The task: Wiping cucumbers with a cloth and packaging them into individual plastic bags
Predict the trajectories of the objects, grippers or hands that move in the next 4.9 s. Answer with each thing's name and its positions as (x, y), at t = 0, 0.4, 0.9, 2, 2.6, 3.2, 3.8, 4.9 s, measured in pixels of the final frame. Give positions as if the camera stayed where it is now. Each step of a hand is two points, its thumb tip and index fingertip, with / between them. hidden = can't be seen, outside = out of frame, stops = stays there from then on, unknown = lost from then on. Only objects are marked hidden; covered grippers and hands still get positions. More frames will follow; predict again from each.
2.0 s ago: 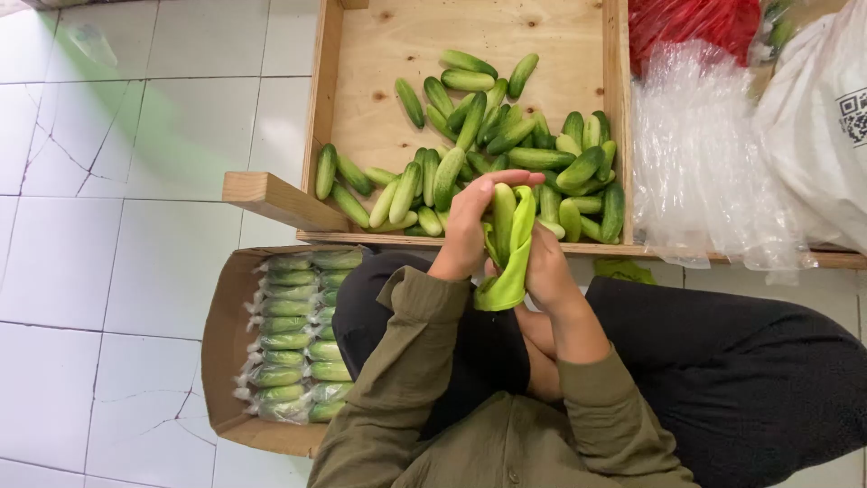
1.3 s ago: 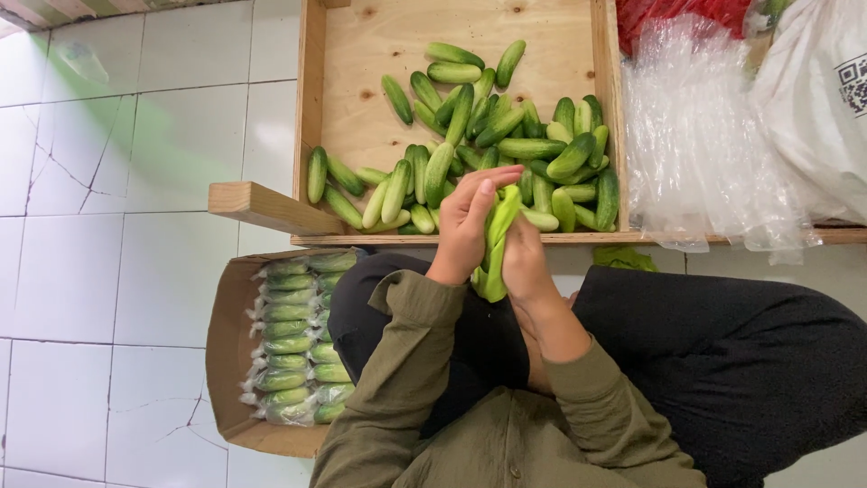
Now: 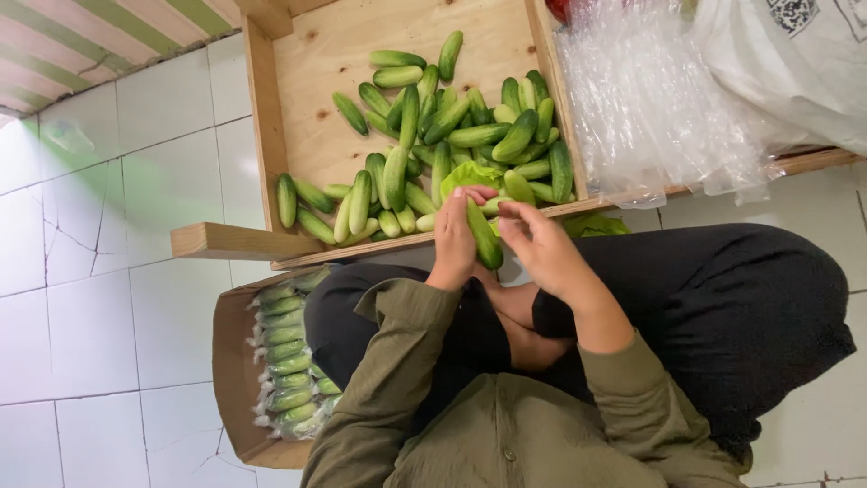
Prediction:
green cucumber: (482, 233) (576, 248) (593, 256) (651, 252) (542, 233) (559, 117) (523, 164) hidden
clear plastic bag: hidden hidden (622, 176) (590, 241) (503, 181) (472, 161) (503, 181) (496, 205)
left hand: (456, 187)/(483, 207) (546, 194)/(598, 213) (633, 221)/(633, 208) (528, 255)/(533, 253) (511, 211)/(518, 200) (471, 193)/(467, 195) (502, 209)/(487, 178) (517, 236)/(524, 218)
right hand: (495, 222)/(495, 207) (569, 255)/(573, 230) (590, 265)/(587, 236) (614, 241)/(647, 233) (517, 236)/(538, 209) (554, 146)/(576, 82) (530, 170)/(512, 130) (508, 171)/(514, 165)

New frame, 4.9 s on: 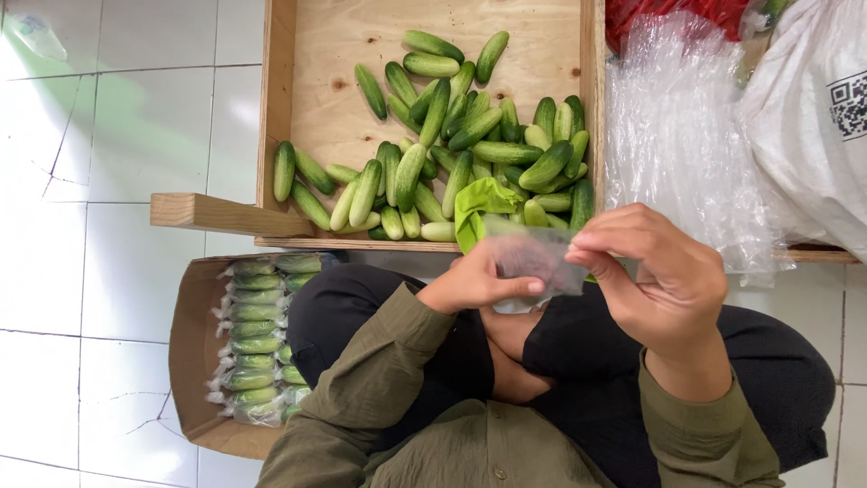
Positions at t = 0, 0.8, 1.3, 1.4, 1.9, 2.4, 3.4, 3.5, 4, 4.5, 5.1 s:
green cucumber: hidden (468, 226) (448, 223) (449, 223) (485, 235) (503, 244) (476, 232) (460, 226) (464, 232) (432, 228) (419, 224)
clear plastic bag: (535, 260) (431, 156) (417, 152) (417, 151) (516, 163) (542, 178) (493, 156) (459, 147) (447, 141) (398, 142) (388, 139)
left hand: (542, 287)/(550, 267) (485, 223)/(498, 198) (445, 216)/(471, 180) (448, 218)/(472, 181) (509, 250)/(515, 217) (539, 265)/(543, 236) (499, 233)/(509, 208) (482, 219)/(494, 196) (492, 232)/(485, 171) (432, 202)/(448, 186) (406, 193)/(431, 179)
right hand: (570, 245)/(580, 243) (529, 232)/(529, 210) (536, 221)/(545, 206) (534, 220)/(540, 199) (521, 229)/(527, 214) (537, 217)/(534, 197) (629, 168)/(565, 158) (528, 244)/(512, 181) (487, 235)/(492, 214) (489, 232)/(486, 211) (506, 217)/(505, 206)

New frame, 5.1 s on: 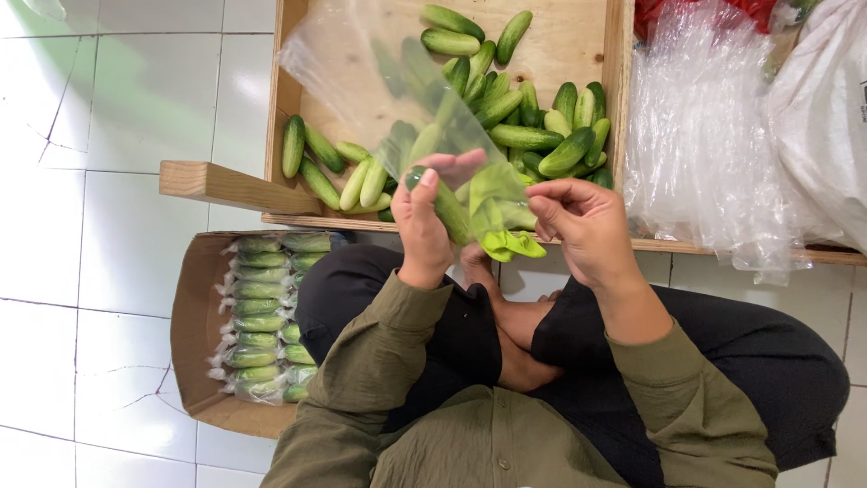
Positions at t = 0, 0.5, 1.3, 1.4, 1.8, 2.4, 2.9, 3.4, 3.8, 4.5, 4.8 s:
green cucumber: (442, 205) (462, 209) (471, 203) (464, 197) (476, 211) (466, 236) (495, 280) (499, 288) (500, 286) (515, 270) (519, 251)
clear plastic bag: (413, 115) (440, 123) (422, 136) (431, 128) (420, 134) (421, 154) (543, 215) (561, 237) (568, 235) (577, 230) (560, 239)
left hand: (430, 172)/(456, 159) (461, 173)/(484, 163) (456, 173)/(484, 167) (459, 174)/(486, 159) (461, 186)/(478, 155) (451, 172)/(467, 180) (546, 260)/(539, 277) (558, 276)/(531, 294) (553, 275)/(527, 290) (561, 260)/(559, 276) (564, 274)/(565, 213)
right hand: (529, 202)/(529, 191) (514, 212)/(509, 193) (491, 228)/(481, 208) (498, 220)/(494, 203) (503, 221)/(499, 201) (485, 233)/(476, 222) (528, 260)/(524, 248) (631, 188)/(626, 186) (702, 161)/(678, 158) (637, 176)/(620, 172) (579, 263)/(579, 230)

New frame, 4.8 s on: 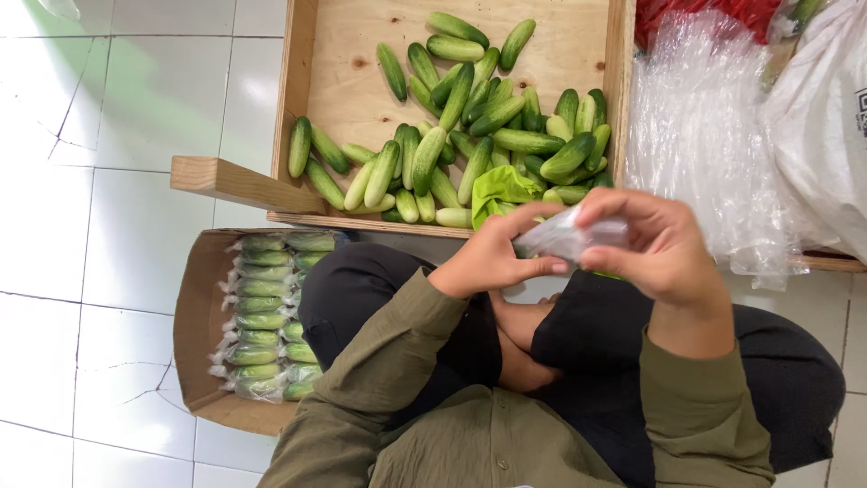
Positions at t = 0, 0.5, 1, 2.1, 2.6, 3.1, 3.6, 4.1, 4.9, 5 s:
green cucumber: (522, 249) (493, 182) (563, 250) (520, 196) (504, 185) (516, 188) (524, 207) (516, 225) (488, 250) (490, 254)
clear plastic bag: (562, 237) (542, 195) (547, 237) (513, 195) (500, 182) (510, 182) (518, 194) (515, 211) (500, 245) (502, 248)
left hand: (565, 272)/(567, 213) (523, 210)/(523, 195) (521, 218)/(526, 206) (499, 181)/(494, 181) (501, 187)/(495, 179) (510, 198)/(504, 187) (522, 203)/(512, 195) (517, 205)/(510, 202) (509, 189)/(508, 184) (517, 198)/(513, 190)
right hand: (581, 260)/(581, 228) (591, 183)/(587, 178) (522, 208)/(531, 218) (485, 214)/(486, 223) (501, 203)/(503, 194) (514, 201)/(524, 187) (537, 191)/(535, 187) (519, 196)/(518, 191) (527, 192)/(523, 183) (521, 202)/(514, 181)

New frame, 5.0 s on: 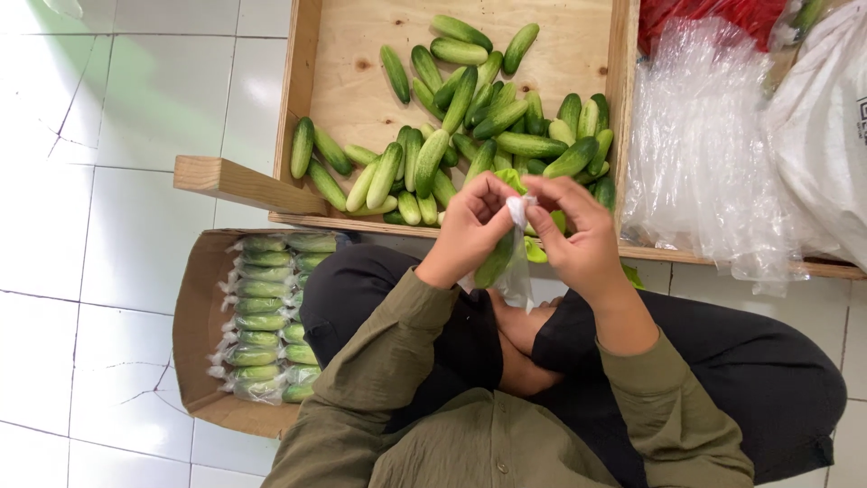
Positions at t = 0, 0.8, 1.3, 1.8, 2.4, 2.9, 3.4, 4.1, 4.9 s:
green cucumber: (496, 258) (528, 242) (525, 241) (525, 241) (531, 252) (529, 200) (440, 200) (256, 386) (272, 402)
clear plastic bag: (508, 252) (534, 242) (532, 237) (533, 237) (541, 240) (524, 184) (412, 166) (245, 387) (263, 403)
left hand: (523, 203)/(519, 194) (556, 262)/(561, 232) (564, 233)/(553, 230) (561, 242)/(553, 231) (542, 219)/(565, 222) (501, 191)/(509, 177) (388, 183)/(426, 199) (199, 400)/(186, 404) (228, 428)/(206, 439)
right hand: (528, 207)/(522, 186) (568, 181)/(564, 187) (561, 185)/(555, 192) (567, 185)/(560, 192) (615, 162)/(607, 153) (502, 228)/(509, 188) (434, 229)/(433, 240) (248, 415)/(243, 392) (276, 420)/(265, 419)

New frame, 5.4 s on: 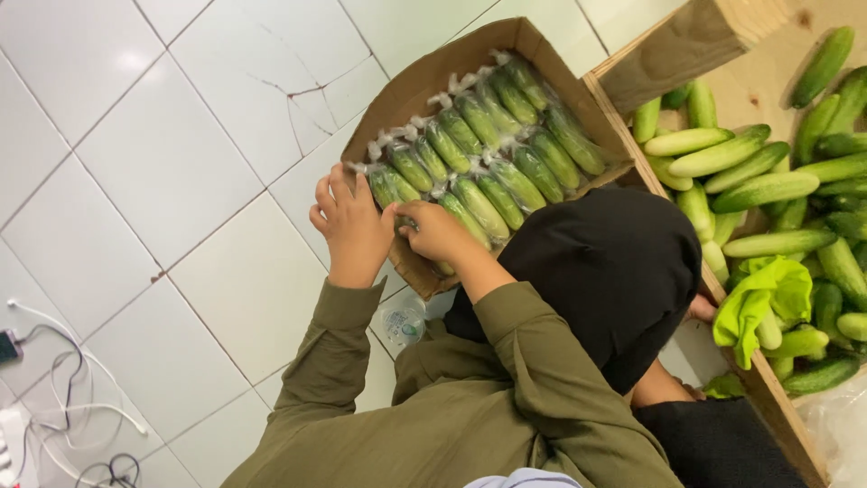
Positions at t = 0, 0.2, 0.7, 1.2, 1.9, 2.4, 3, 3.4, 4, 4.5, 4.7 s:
green cucumber: (386, 192) (405, 166) (380, 189) stops
lime green cloth: (761, 302) (761, 302) (761, 302) (767, 289) outside (820, 350) (801, 342) (791, 336) (784, 340) (789, 342) (814, 364)
clear plastic bag: (381, 187) (396, 161) (375, 182) stops
pale-tipped green cucumber: (767, 191) (767, 191) (767, 191) (767, 191) (762, 176) (775, 175) (752, 210) (771, 216) (760, 213) (794, 224) outside
left hand: (392, 210)/(358, 183) (426, 194)/(410, 168) (738, 308)/(758, 286) (828, 273)/(815, 258) (744, 219)/(729, 198) (754, 191)/(770, 155) (742, 224)/(731, 210) (777, 224)/(761, 201) (754, 235)/(748, 205) (793, 253)/(781, 203) outside
right hand: (402, 229)/(394, 217) (415, 215)/(419, 204) (772, 311)/(773, 303) (722, 312)/(731, 318) outside (864, 402)/(823, 386) (839, 385)/(789, 385) (817, 371)/(773, 373) (801, 370)/(756, 374) (807, 376)/(762, 377) (859, 410)/(809, 396)

